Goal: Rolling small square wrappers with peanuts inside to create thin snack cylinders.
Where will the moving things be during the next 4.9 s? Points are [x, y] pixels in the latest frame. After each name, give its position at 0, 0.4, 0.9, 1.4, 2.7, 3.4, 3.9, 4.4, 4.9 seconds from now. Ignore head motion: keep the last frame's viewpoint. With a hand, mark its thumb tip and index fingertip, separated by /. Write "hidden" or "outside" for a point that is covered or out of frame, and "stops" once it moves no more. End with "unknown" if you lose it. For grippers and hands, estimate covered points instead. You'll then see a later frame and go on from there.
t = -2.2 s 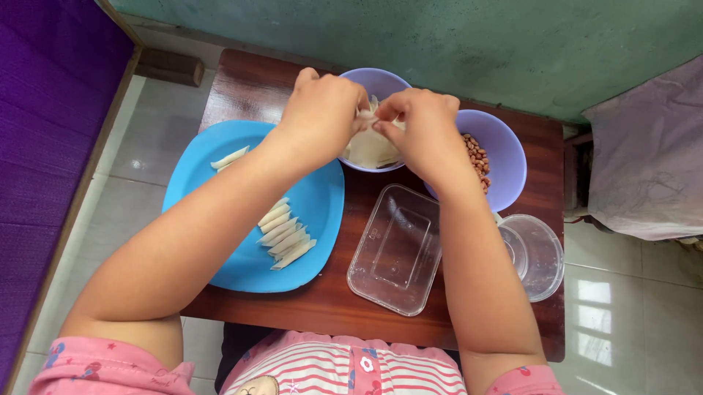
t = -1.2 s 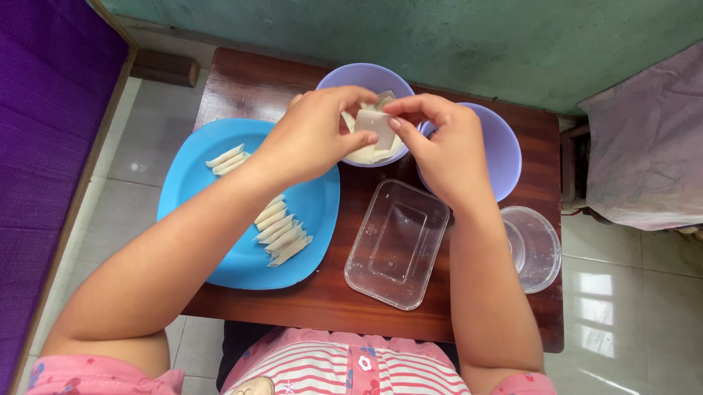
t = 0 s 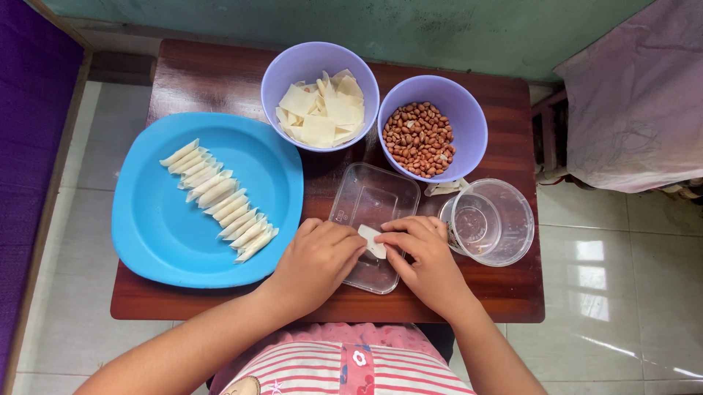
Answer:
left hand: [363, 247]/[364, 244] [356, 241]/[363, 224] [352, 250]/[359, 239] [367, 252]/[376, 237] [414, 157]/[411, 156] [410, 151]/[414, 156] [434, 185]/[421, 179] [361, 266]/[362, 234] [360, 254]/[360, 239]
right hand: [385, 247]/[377, 243] [385, 245]/[381, 226] [375, 254]/[370, 247] [387, 262]/[384, 250] [442, 170]/[441, 162] [426, 173]/[437, 164] [464, 166]/[458, 160] [389, 253]/[384, 245] [370, 247]/[363, 236]

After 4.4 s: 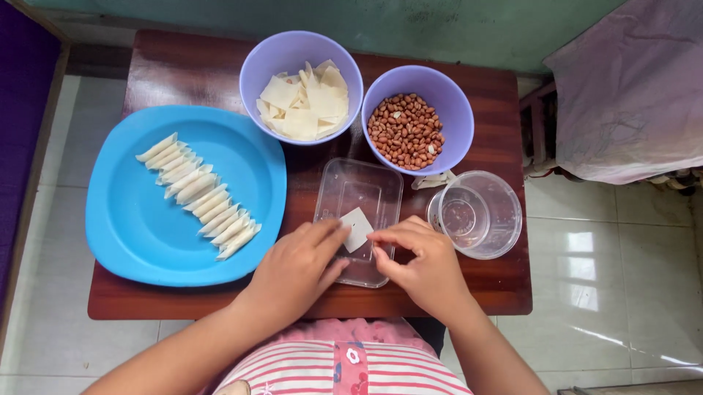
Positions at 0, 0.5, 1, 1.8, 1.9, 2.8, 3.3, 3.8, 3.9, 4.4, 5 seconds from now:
left hand: [346, 262]/[347, 229] [345, 249]/[345, 234] [346, 250]/[343, 245] [353, 253]/[348, 251] [353, 254]/[348, 254] [355, 253]/[347, 249] [354, 260]/[347, 247] [352, 250]/[347, 244] stops
right hand: [373, 248]/[368, 239] [355, 242]/[347, 232] [353, 244]/[349, 231] [356, 251]/[350, 241] [357, 253]/[350, 242] [356, 260]/[350, 245] [357, 251]/[350, 244] [359, 251]/[354, 246] [360, 250]/[354, 245] [361, 248]/[354, 245] [362, 246]/[360, 237]

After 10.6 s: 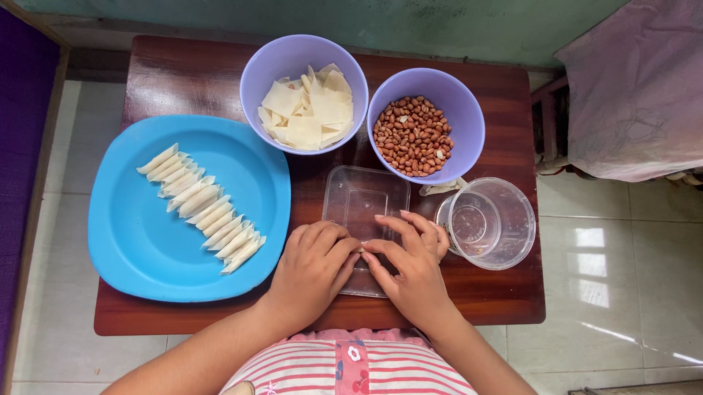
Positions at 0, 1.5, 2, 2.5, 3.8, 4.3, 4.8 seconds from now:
left hand: [355, 251]/[354, 246] [357, 250]/[354, 245] [357, 251]/[356, 243] [358, 250]/[354, 246] [361, 255]/[366, 245] [361, 258]/[366, 246] [362, 261]/[368, 254]

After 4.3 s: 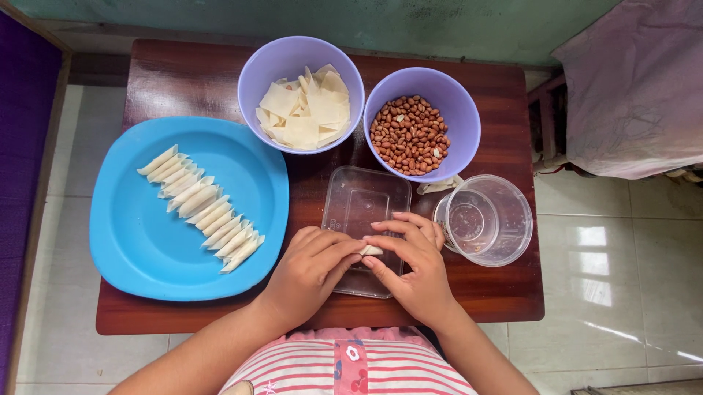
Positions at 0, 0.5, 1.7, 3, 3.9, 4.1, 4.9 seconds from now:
small square pastry wrapper: [368, 250] [361, 257] [246, 269] [243, 256] stops
left hand: [358, 255]/[363, 244] [359, 258]/[365, 251] [231, 286]/[228, 275] [218, 258]/[214, 260] [218, 258]/[215, 259] [216, 257]/[214, 257] [190, 208]/[182, 212]
right hand: [366, 257]/[367, 242] [367, 260]/[364, 250] [242, 276]/[241, 269] [239, 251]/[242, 244] [235, 254]/[232, 249] [232, 255]/[229, 248] [274, 165]/[272, 158]

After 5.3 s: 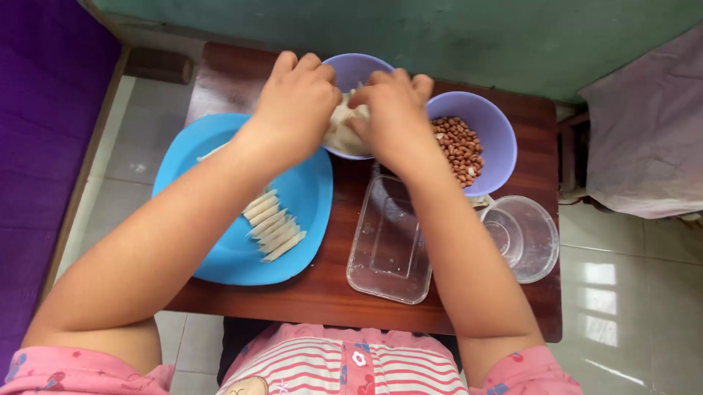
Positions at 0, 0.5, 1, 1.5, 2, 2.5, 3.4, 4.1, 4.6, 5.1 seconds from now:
small square pastry wrapper: hidden hidden [394, 212] [398, 255] [400, 248] stops
left hand: [311, 110]/[324, 116] [310, 99]/[314, 116] [390, 202]/[394, 212] [389, 246]/[395, 241] [384, 268]/[384, 235] [364, 245]/[375, 223] [432, 176]/[418, 186] [437, 143]/[442, 139] [458, 155]/[452, 150] [406, 269]/[409, 256]
right hand: [350, 122]/[350, 110] [343, 113]/[334, 115] [406, 209]/[404, 213] [405, 260]/[410, 264] [407, 261]/[401, 242] [401, 260]/[398, 239] [481, 192]/[480, 180] [460, 160]/[463, 154] [474, 156]/[477, 146] [418, 263]/[418, 254]

